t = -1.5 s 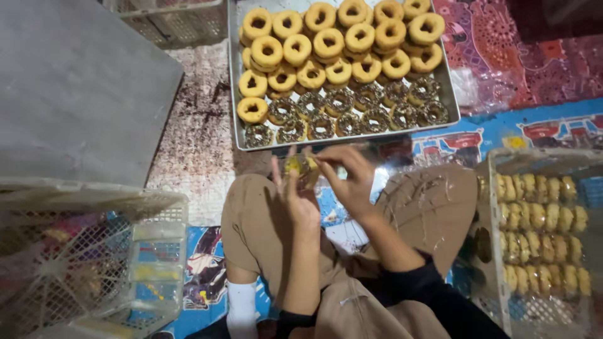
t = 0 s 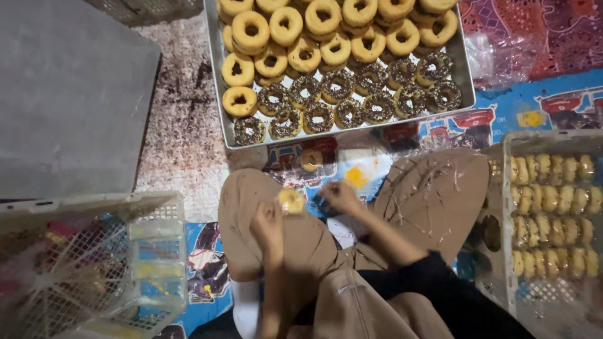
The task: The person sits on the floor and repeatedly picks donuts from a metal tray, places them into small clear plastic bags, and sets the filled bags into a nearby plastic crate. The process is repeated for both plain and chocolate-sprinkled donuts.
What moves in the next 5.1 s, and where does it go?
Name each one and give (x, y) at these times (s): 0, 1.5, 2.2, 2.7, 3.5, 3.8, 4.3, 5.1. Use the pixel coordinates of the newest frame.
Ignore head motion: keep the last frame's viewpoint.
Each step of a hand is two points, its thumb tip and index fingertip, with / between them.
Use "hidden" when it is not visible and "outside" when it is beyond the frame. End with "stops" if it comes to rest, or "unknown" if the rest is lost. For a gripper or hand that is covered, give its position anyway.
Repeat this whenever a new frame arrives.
plain donut in clear bag: (291, 201) (314, 153) (314, 153) (314, 153) (314, 153) hidden hidden hidden
plain donut: (239, 101) (240, 87) (291, 172) (286, 186) (280, 202) (310, 170) (375, 175) (550, 288)
clear plastic bag with yellow logo: hidden (209, 181) (285, 169) (336, 214) (282, 204) (310, 171) (367, 176) hidden
left hand: (279, 201)/(277, 205) (179, 185)/(191, 174) (278, 167)/(270, 151) (336, 215)/(329, 213) (268, 209)/(264, 215) (299, 171)/(293, 174) (349, 174)/(349, 169) (352, 194)/(363, 189)
right hand: (324, 191)/(325, 196) (244, 100)/(253, 84) (303, 177)/(297, 163) (346, 217)/(341, 204) (299, 199)/(298, 204) (316, 170)/(324, 174) (372, 186)/(378, 162) (547, 279)/(563, 268)

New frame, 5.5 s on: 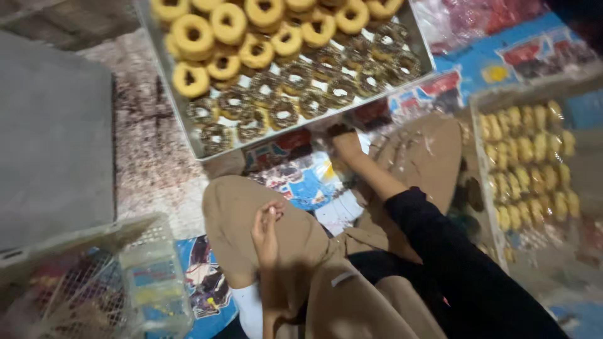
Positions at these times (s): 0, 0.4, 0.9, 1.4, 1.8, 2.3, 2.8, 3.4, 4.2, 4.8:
chocolate-sprinkled donut: (216, 138) (216, 138) (216, 138) (202, 144) (219, 190) (279, 225) (285, 223) (297, 228) (256, 225) (268, 195)
clear plastic bag with yellow logo: (332, 165) (332, 168) (191, 214) (197, 199) (208, 187) (277, 215) (282, 217) (294, 218) (256, 228) (268, 198)
left hand: (272, 209)/(277, 203) (330, 164)/(323, 155) (159, 225)/(166, 214) (168, 214)/(177, 193) (190, 201)/(183, 178) (255, 193)/(255, 189) (285, 225)/(268, 206) (275, 228)/(272, 217) (245, 229)/(242, 231) (302, 157)/(282, 155)
right hand: (333, 148)/(335, 144) (334, 171)/(329, 166) (220, 139)/(216, 124) (217, 150)/(213, 133) (224, 207)/(210, 182) (267, 201)/(250, 189) (288, 204)/(277, 203) (299, 210)/(294, 208) (292, 199)/(299, 203) (316, 148)/(316, 144)

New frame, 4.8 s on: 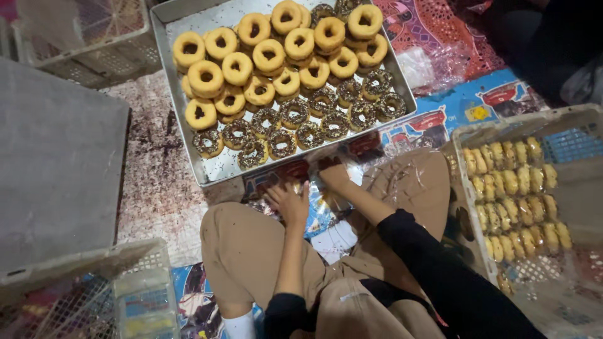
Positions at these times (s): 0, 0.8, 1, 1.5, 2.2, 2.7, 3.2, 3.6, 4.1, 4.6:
chocolate-sprinkled donut: (273, 221) (287, 188) (287, 188) (287, 188) (287, 188) (287, 188) (287, 188) (287, 188) (287, 188) hidden
chocolate-sprinkled donut: (252, 155) (252, 155) (252, 155) (247, 156) (288, 204) (281, 196) (312, 216) (273, 255) (270, 243) (294, 188)
clear plastic bag with yellow logo: (273, 223) (287, 190) (287, 190) (287, 190) (287, 190) (287, 190) (287, 190) (287, 190) (287, 190) hidden
clear plastic bag with yellow logo: (337, 188) (326, 189) (332, 196) (206, 231) (247, 206) (275, 200) (310, 225) (270, 247) (271, 246) (294, 189)
left hand: (307, 184)/(288, 183) (327, 193)/(328, 189) (326, 199)/(327, 192) (177, 235)/(183, 228) (233, 214)/(235, 193) (271, 208)/(250, 189) (310, 241)/(303, 239) (257, 222)/(260, 217) (257, 251)/(255, 255) (301, 184)/(288, 182)
right hand: (320, 176)/(321, 173) (344, 215)/(331, 205) (338, 216)/(329, 207) (255, 168)/(245, 149) (297, 218)/(296, 195) (289, 214)/(288, 204) (321, 244)/(313, 237) (358, 196)/(355, 183) (290, 237)/(291, 241) (325, 184)/(322, 181)

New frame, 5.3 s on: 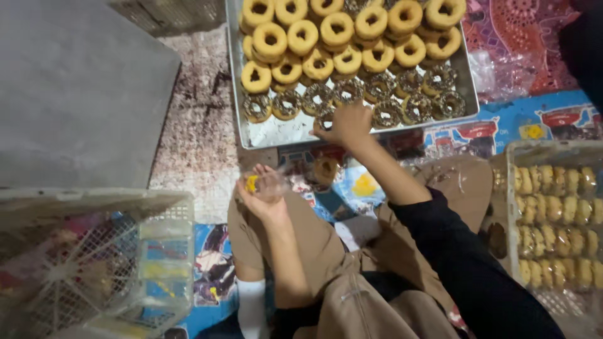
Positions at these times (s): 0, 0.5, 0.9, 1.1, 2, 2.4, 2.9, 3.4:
chocolate-sprinkled donut: (327, 123) (326, 158) (306, 179) (309, 169) (367, 225) (324, 220) (301, 204) (342, 169)
clear plastic bag with yellow logo: (262, 183) (282, 170) (288, 171) (293, 165) (357, 215) (323, 211) (299, 207) (338, 171)
left hand: (239, 185)/(249, 181) (262, 173)/(280, 154) (282, 170)/(285, 144) (289, 169)/(292, 137) (355, 212)/(350, 204) (307, 179)/(308, 180) (288, 207)/(275, 204) (334, 149)/(336, 156)
right hand: (314, 136)/(348, 127) (333, 166)/(340, 136) (312, 190)/(314, 160) (323, 188)/(323, 163) (364, 216)/(365, 202) (360, 206)/(358, 188) (318, 200)/(319, 199) (337, 169)/(362, 155)

